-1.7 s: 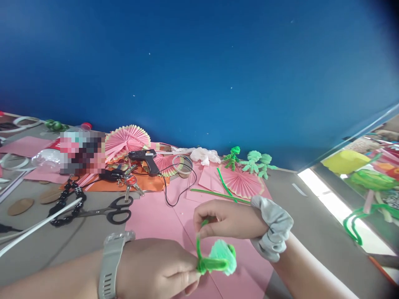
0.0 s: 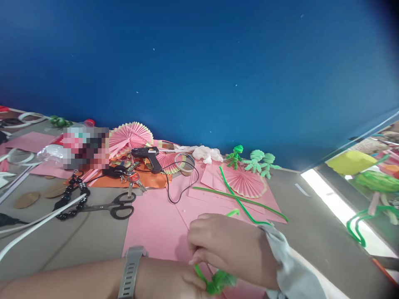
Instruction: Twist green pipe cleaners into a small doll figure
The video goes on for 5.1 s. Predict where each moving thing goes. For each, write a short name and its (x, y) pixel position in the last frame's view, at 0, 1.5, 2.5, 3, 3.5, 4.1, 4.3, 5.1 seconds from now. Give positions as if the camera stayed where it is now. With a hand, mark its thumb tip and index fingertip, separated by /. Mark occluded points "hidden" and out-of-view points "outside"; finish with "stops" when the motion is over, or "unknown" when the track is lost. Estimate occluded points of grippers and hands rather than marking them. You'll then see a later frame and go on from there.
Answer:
green pipe cleaner doll with mint head: (213, 286) (181, 195) (204, 242) (190, 204) (183, 188) (179, 189) (176, 189) (198, 222)
right hand: (192, 259)/(198, 261) (202, 202)/(204, 212) (195, 218)/(202, 221) (202, 219)/(198, 223) (205, 203)/(201, 210) (195, 211)/(187, 213) (197, 204)/(192, 208) (202, 215)/(201, 218)

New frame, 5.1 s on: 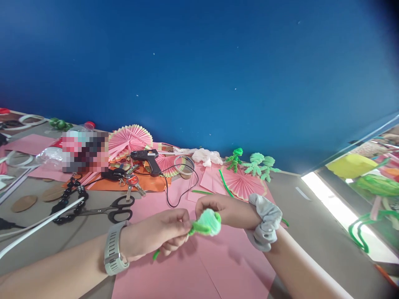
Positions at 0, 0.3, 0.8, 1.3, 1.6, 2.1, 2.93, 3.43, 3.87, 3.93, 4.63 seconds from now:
green pipe cleaner doll with mint head: (196, 227) (207, 284) (192, 216) (185, 205) (181, 199) (179, 200) (201, 238) (203, 221) (199, 222) (203, 229) (205, 272)
left hand: (194, 222)/(182, 233) (206, 274)/(186, 286) (196, 223)/(180, 240) (180, 199)/(181, 223) (180, 196)/(184, 211) (177, 196)/(182, 217) (203, 250)/(199, 225) (189, 221)/(194, 227) (192, 219)/(193, 232) (195, 226)/(194, 242) (209, 270)/(188, 293)
right hand: (201, 220)/(200, 223) (196, 247)/(197, 247) (201, 230)/(200, 241) (197, 226)/(193, 234) (196, 222)/(188, 226) (192, 210)/(195, 219) (201, 227)/(203, 228) (207, 223)/(201, 225) (205, 222)/(206, 223) (205, 226)/(206, 226) (196, 255)/(197, 259)

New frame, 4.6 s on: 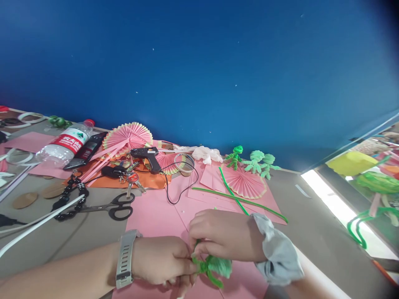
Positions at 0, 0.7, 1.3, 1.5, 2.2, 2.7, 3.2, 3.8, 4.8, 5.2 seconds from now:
green pipe cleaner doll with mint head: (204, 267) (181, 187) (166, 169) (164, 169) (165, 168) (169, 172) (178, 182) (177, 185) (199, 241) (200, 212)
left hand: (209, 265)/(189, 286) (179, 192)/(178, 210) (167, 177)/(169, 196) (165, 174)/(167, 193) (165, 174)/(166, 188) (169, 180)/(170, 193) unknown
right hand: (196, 251)/(197, 254) (210, 214)/(184, 202) (200, 200)/(198, 202) (202, 193)/(205, 207) (191, 201)/(198, 212) (196, 198)/(207, 209) (184, 207)/(189, 182) (190, 206)/(181, 206) (195, 217)/(196, 220) (204, 210)/(202, 211)

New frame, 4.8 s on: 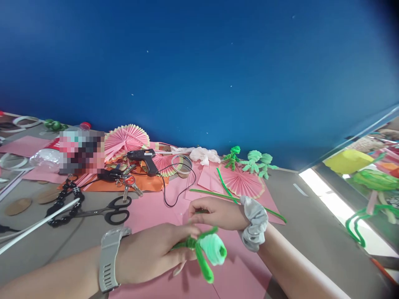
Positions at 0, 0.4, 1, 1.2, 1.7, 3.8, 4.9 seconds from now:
green pipe cleaner doll with mint head: (196, 244) (196, 214) (196, 235) (191, 224) (178, 199) (170, 193) (176, 197)
left hand: (195, 245)/(202, 247) (181, 216)/(182, 219) (186, 234)/(186, 248) (181, 228)/(182, 237) (176, 192)/(179, 207) (175, 195)/(180, 199) (182, 197)/(190, 212)
right hand: (192, 220)/(193, 223) (200, 212)/(198, 214) (195, 223)/(196, 229) (193, 223)/(192, 231) (192, 208)/(184, 214) (170, 213)/(164, 224) (176, 203)/(180, 227)

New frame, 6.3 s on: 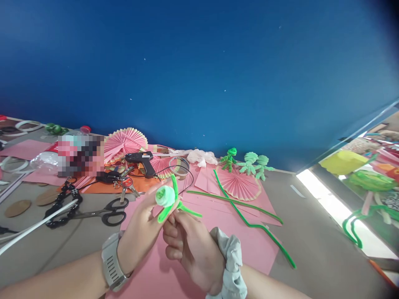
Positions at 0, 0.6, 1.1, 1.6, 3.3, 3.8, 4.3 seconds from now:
green pipe cleaner doll with mint head: (175, 204) (178, 202) (171, 200) (179, 194) stops
left hand: (172, 201)/(177, 201) (175, 202)/(184, 191) unknown
right hand: (172, 211)/(172, 222) (187, 201)/(186, 209) (178, 192)/(177, 208) (183, 200)/(182, 210) (179, 199)/(177, 208) (178, 196)/(178, 204) (178, 197)/(177, 202)

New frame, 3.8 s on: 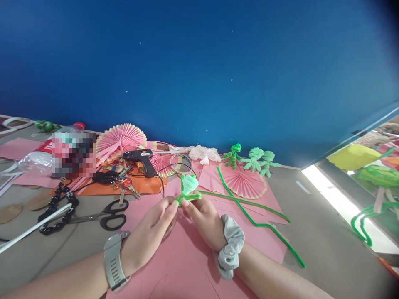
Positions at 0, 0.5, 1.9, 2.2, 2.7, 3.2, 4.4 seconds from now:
green pipe cleaner doll with mint head: (183, 198) (184, 197) (194, 197) (185, 192) (183, 191) (178, 194) (179, 194)
left hand: (177, 205)/(182, 215) (180, 206)/(181, 217) (181, 209)/(184, 220) (178, 206)/(183, 204) (180, 205)/(181, 214) (181, 207)/(176, 215) (181, 203)/(179, 210)
right hand: (182, 198)/(181, 207) (181, 200)/(180, 205) (187, 195)/(187, 206) (182, 197)/(180, 200) (183, 198)/(181, 203) (179, 208)/(176, 205) (187, 203)/(181, 205)

